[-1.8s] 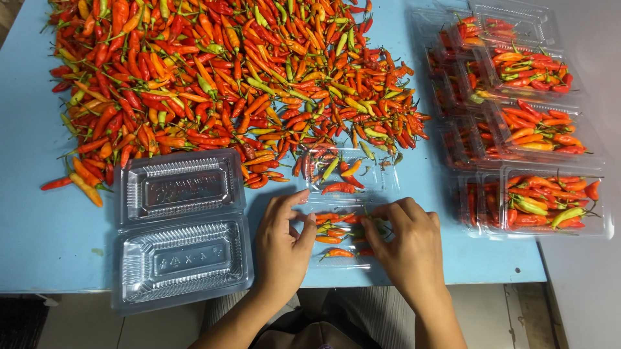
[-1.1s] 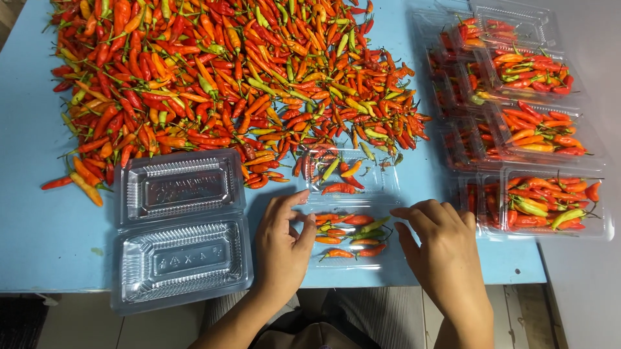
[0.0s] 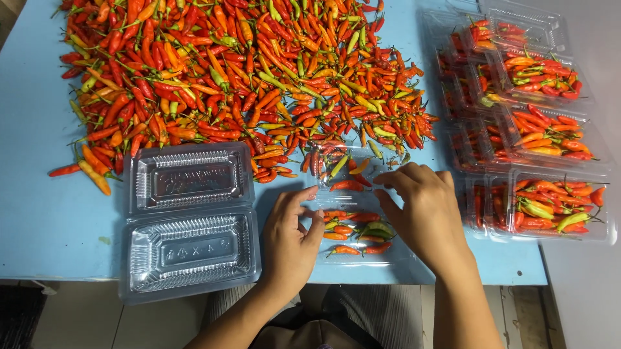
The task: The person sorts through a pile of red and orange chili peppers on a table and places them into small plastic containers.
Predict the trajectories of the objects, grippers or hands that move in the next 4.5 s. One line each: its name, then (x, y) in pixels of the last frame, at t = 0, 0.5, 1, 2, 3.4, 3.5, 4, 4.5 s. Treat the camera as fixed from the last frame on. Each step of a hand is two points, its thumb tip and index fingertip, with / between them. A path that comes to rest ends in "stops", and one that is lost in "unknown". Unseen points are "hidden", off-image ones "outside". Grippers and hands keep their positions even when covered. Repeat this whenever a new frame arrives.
small orange chili: (360, 168) (386, 177) (398, 240) (361, 245) stops
plump red-orange chili: (346, 186) (346, 186) (346, 186) (343, 185) (345, 242) stops
curved red chili: (363, 180) (363, 180) (363, 180) (363, 180) (363, 180) (364, 173) (399, 214) (372, 217)
right hand: (380, 192)/(378, 184) (386, 183)/(385, 178) (401, 245)/(402, 243) (353, 185)/(353, 182) (382, 196)/(379, 183) (374, 191)/(374, 179) (418, 219)/(416, 214) (419, 212)/(417, 215)

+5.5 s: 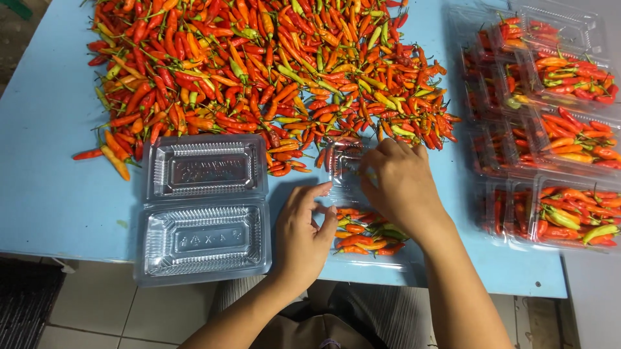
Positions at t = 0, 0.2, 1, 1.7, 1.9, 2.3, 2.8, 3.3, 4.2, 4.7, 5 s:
pale green chili: (368, 181) (370, 184) (353, 231) stops
small bunch of red and orange chilies: hidden hidden hidden (312, 103) (303, 106) (360, 81) (380, 175) (390, 169) (390, 169) hidden hidden
left hand: (330, 209)/(331, 187) (330, 208)/(331, 187) (329, 207)/(331, 186) (328, 211)/(329, 186) (328, 211)/(329, 184) (328, 211)/(329, 185) (333, 209)/(333, 187) (334, 210)/(335, 188) (348, 227)/(338, 185) (343, 215)/(338, 187) (343, 214)/(338, 187)
right hand: (365, 178)/(364, 173) (375, 195)/(374, 189) (352, 209)/(349, 202) (314, 120)/(313, 91) (310, 121)/(300, 101) (363, 81)/(362, 76) (394, 169)/(390, 162) (433, 180)/(430, 173) (392, 183)/(392, 181) (411, 249)/(400, 243) (407, 247)/(401, 243)

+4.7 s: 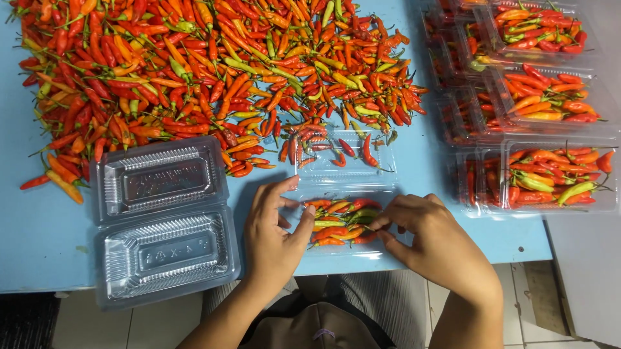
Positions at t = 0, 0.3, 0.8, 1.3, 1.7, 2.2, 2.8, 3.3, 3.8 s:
slender red chili: (369, 151) (369, 151) (366, 151) (364, 225) stops
short red chili: (346, 147) (346, 147) (346, 147) (346, 147) (346, 147) (343, 154) (347, 162) (321, 244) (321, 245)
right hand: (382, 235)/(370, 230) (378, 233)/(372, 229) (374, 161)/(375, 159) (382, 230)/(378, 219) (389, 230)/(384, 222) (351, 164)/(354, 149) (347, 167)/(354, 162) (336, 238)/(339, 232) (369, 211)/(373, 209)

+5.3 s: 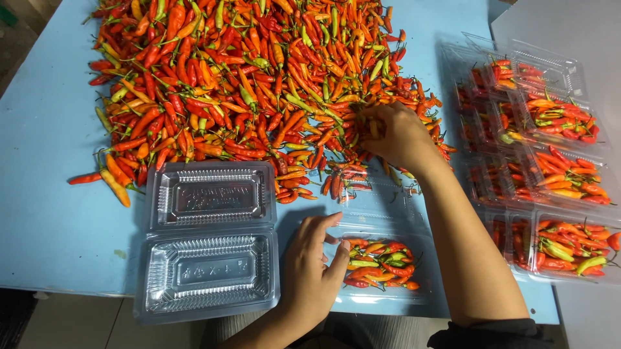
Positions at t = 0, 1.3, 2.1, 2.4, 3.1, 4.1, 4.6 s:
small bunch of yellow and red chilies: (373, 129) (396, 212) (389, 201) (384, 204) hidden (388, 204) (388, 204)
right hand: (366, 147)/(363, 113) (411, 195)/(401, 181) (401, 205)/(399, 197) (394, 201)/(398, 197) (366, 192)/(365, 186) (436, 101)/(442, 91) (348, 119)/(352, 88)

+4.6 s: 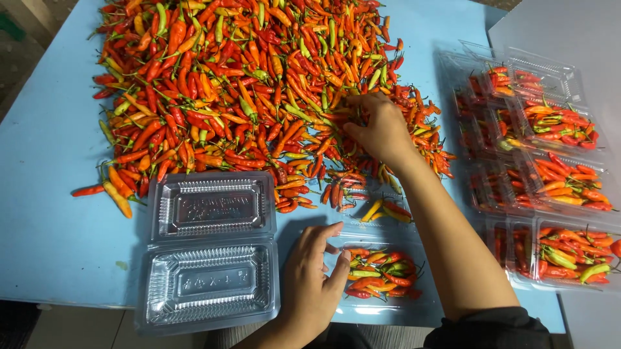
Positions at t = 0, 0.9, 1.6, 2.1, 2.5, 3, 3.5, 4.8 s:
handful of mixed chilies: (351, 111) (350, 133) (358, 147) (393, 172) (386, 210) stops
yellow-orange chili: hidden hidden hidden hidden hidden hidden (403, 207) (363, 262)
right hand: (346, 128)/(349, 98) (354, 149)/(354, 139) (355, 162)/(348, 143) (383, 183)/(379, 170) (424, 192)/(414, 186) (411, 207)/(403, 192) (411, 210)/(409, 208) (382, 265)/(385, 264)

